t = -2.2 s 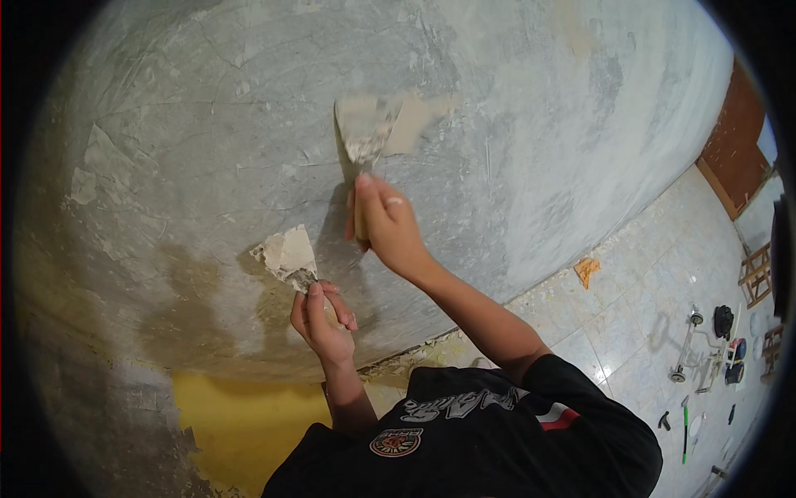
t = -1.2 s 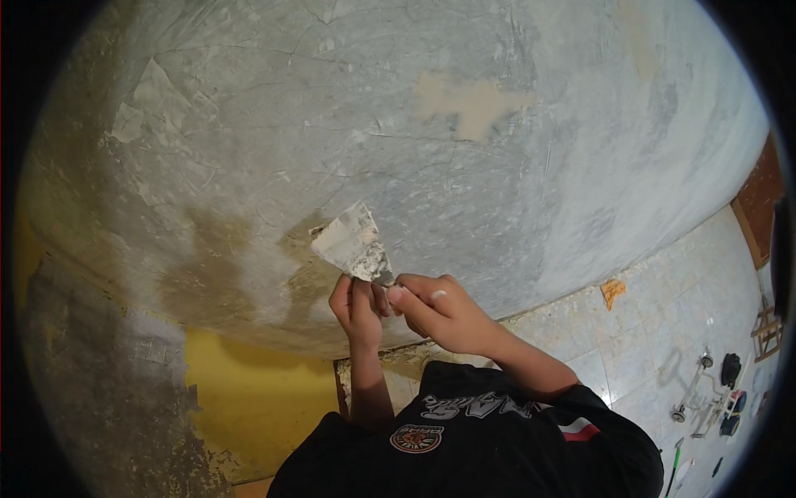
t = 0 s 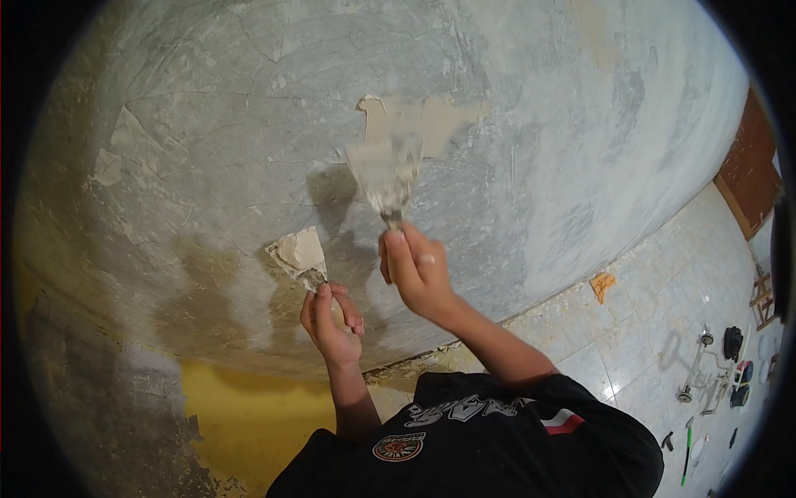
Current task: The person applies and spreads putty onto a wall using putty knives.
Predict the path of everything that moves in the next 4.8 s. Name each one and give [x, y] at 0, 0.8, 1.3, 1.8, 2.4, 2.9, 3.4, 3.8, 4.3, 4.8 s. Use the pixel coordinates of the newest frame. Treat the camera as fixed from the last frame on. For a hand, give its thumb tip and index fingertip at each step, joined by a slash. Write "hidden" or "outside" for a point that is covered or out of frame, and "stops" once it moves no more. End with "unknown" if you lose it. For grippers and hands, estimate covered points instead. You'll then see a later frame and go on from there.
wide metal putty knife: [391, 199] [404, 183] [401, 163] [460, 131] [395, 157] [392, 170] [391, 149] [418, 223] [414, 188] [408, 172]
putty knife heaped with putty: [310, 273] [315, 276] [320, 288] [321, 293] [319, 297] [305, 301] [307, 288] [318, 281] [327, 282] [326, 285]
left hand: [318, 286]/[340, 294] [323, 290]/[344, 296] [330, 303]/[348, 311] [328, 308]/[348, 314] [327, 314]/[347, 320] [313, 316]/[334, 321] [315, 304]/[336, 311] [326, 295]/[346, 302] [334, 299]/[355, 306] [333, 302]/[353, 308]
right hand: [394, 228]/[388, 259] [414, 214]/[415, 248] [408, 192]/[413, 226] [459, 167]/[435, 167] [401, 194]/[392, 192] [401, 212]/[388, 215] [401, 185]/[386, 200] [427, 252]/[415, 261] [426, 218]/[411, 227] [417, 200]/[402, 210]

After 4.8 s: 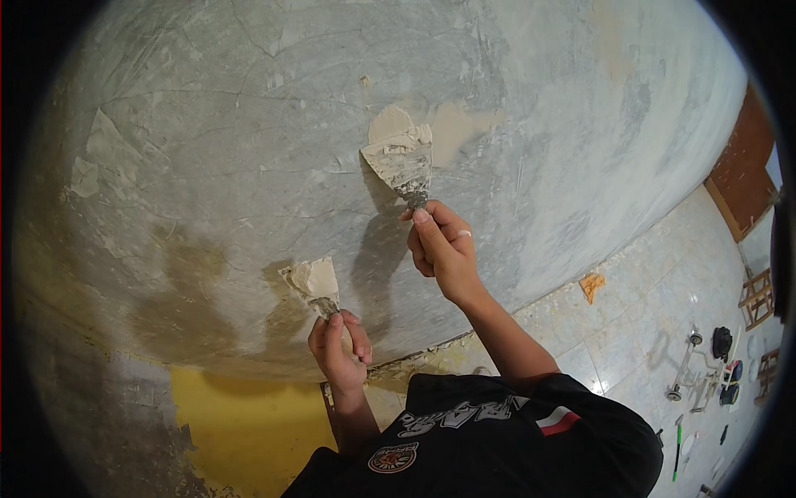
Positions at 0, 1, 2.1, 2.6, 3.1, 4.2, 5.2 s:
wide metal putty knife: [410, 182] [453, 177] [445, 216] [449, 187] [419, 162] [421, 164] [466, 236]
putty knife heaped with putty: [322, 300] [328, 295] [325, 294] [310, 277] [336, 286] [420, 296] [413, 307]
left hand: [331, 317]/[351, 323] [333, 310]/[352, 320] [322, 306]/[337, 324] [306, 290]/[324, 306] [332, 298]/[349, 314] [416, 311]/[430, 324] [411, 323]/[427, 336]
right hand: [420, 212]/[404, 222] [444, 222]/[434, 208] [429, 253]/[425, 250] [440, 236]/[444, 230] [425, 220]/[434, 204] [446, 209]/[457, 205] [488, 263]/[492, 257]

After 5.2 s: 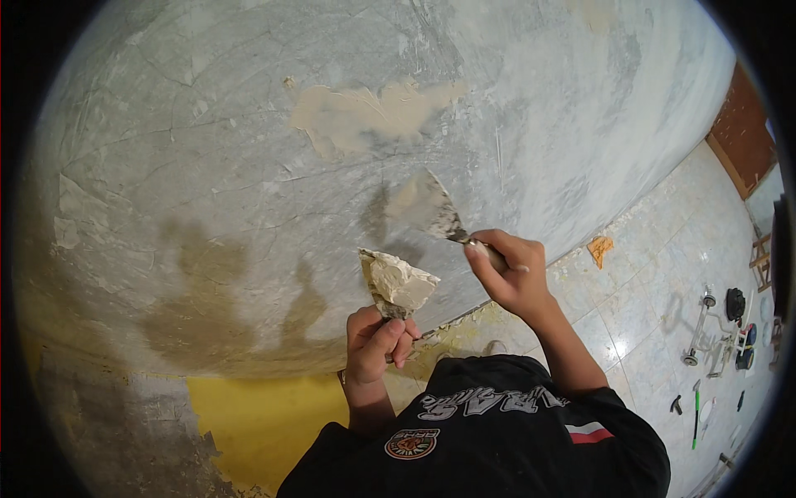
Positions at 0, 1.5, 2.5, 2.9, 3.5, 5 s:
wide metal putty knife: [445, 222] [346, 141] [354, 211] [345, 231] [371, 248] [404, 215]
putty knife heaped with putty: [396, 304] [399, 342] [411, 338] [411, 332] [406, 337] [364, 360]
left hand: [393, 321]/[413, 331] [391, 360]/[411, 368] [405, 354]/[425, 364] [406, 351]/[425, 361] [400, 354]/[419, 363] [363, 383]/[387, 387]
right hand: [471, 249]/[476, 241] [344, 184]/[349, 205] [359, 252]/[372, 274] [351, 257]/[359, 291] [394, 274]/[406, 287] [422, 236]/[417, 266]

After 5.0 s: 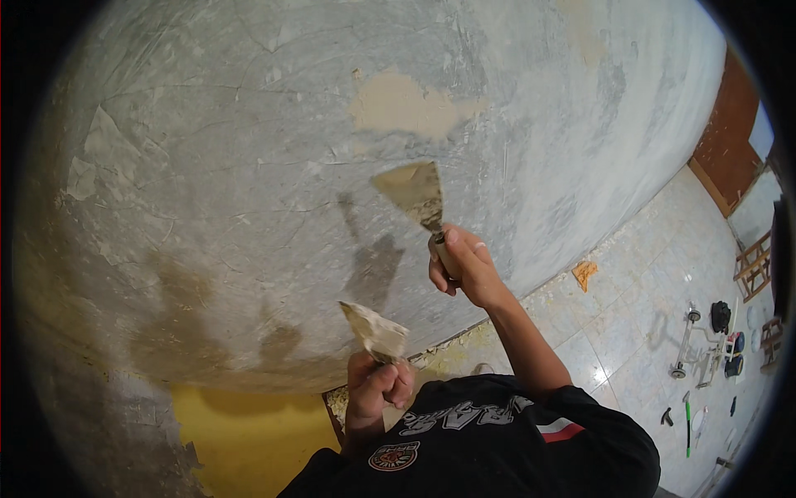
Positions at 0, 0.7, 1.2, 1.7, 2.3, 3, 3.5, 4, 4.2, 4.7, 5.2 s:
wide metal putty knife: [427, 212] [387, 152] [325, 198] [339, 177] [344, 223] [356, 159] [369, 169] [356, 137] [411, 207] [399, 176] [360, 135]
putty knife heaped with putty: [384, 349] [322, 357] [321, 354] [323, 336] [292, 300] [296, 257] [306, 254] [321, 252] [316, 261] [320, 269] [321, 269]
left hand: [383, 370]/[405, 377] [306, 378]/[343, 383] [307, 374]/[341, 377] [316, 373]/[347, 360] [305, 337]/[321, 318] [306, 286]/[326, 280] [316, 281]/[336, 277] [336, 278]/[353, 273] [333, 284]/[349, 279] [340, 298]/[356, 286] [339, 299]/[356, 285]
right hand: [443, 231]/[434, 261] [360, 186]/[343, 193] [337, 225]/[320, 250] [339, 207]/[325, 235] [347, 257]/[340, 288] [364, 192]/[366, 217] [385, 199]/[393, 220] [390, 166]/[407, 190] [433, 232]/[448, 249] [422, 197]/[440, 217] [395, 168]/[419, 185]

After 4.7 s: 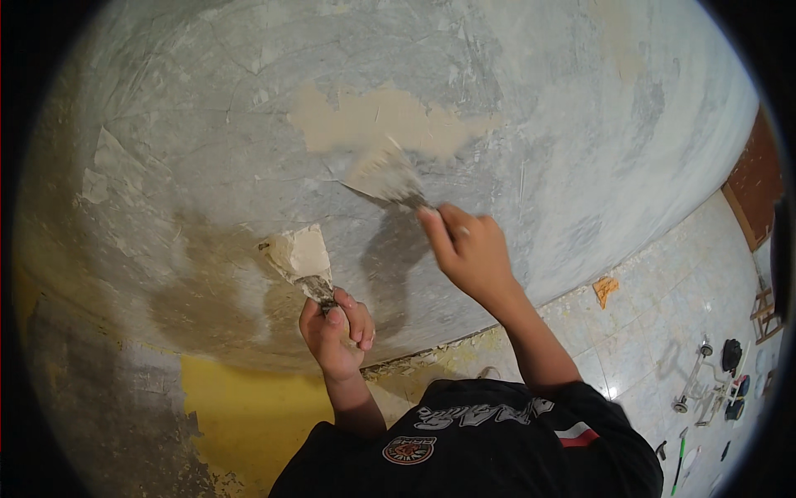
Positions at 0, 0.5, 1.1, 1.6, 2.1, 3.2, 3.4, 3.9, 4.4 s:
wide metal putty knife: [404, 190] [358, 152] [392, 166] [532, 210] [517, 176] [358, 145] [441, 153] [325, 141] [528, 210]
putty knife heaped with putty: [313, 281] [315, 282] [332, 273] [355, 272] [345, 269] [373, 287] [378, 287] [361, 294] [349, 297]
left hand: [329, 313]/[348, 300] [329, 313]/[348, 299] [343, 308]/[363, 293] [368, 306]/[384, 291] [359, 307]/[379, 293] [386, 326]/[403, 310] [388, 322]/[404, 309] [371, 332]/[391, 318] [360, 332]/[378, 317]
right hand: [425, 215]/[444, 235] [391, 190]/[419, 206] [428, 193]/[457, 212] [552, 229]/[551, 241] [539, 194]/[542, 213] [409, 163]/[428, 180] [478, 172]/[486, 188] [378, 163]/[407, 174] [547, 228]/[544, 240]

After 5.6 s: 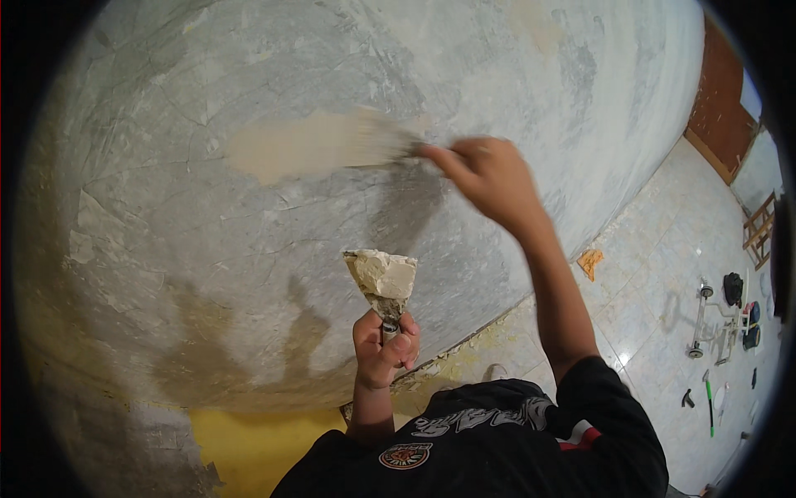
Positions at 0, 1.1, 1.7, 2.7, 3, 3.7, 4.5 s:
wide metal putty knife: [392, 144] [435, 160] [522, 182] [302, 158] [476, 170] [473, 233] [436, 3]
putty knife heaped with putty: [387, 303] [387, 311] [392, 307] [367, 304] [345, 302] [310, 294] [295, 273]
left hand: [400, 340]/[408, 329] [398, 348]/[406, 334] [404, 346]/[411, 332] [397, 332]/[399, 322] [370, 326]/[375, 321] [312, 318]/[338, 316] [297, 302]/[325, 297]
right hand: [428, 151]/[460, 178] [473, 176]/[485, 189] [542, 193]/[544, 208] [354, 158]/[388, 171] [499, 179]/[507, 195] [491, 246]/[482, 264] outside

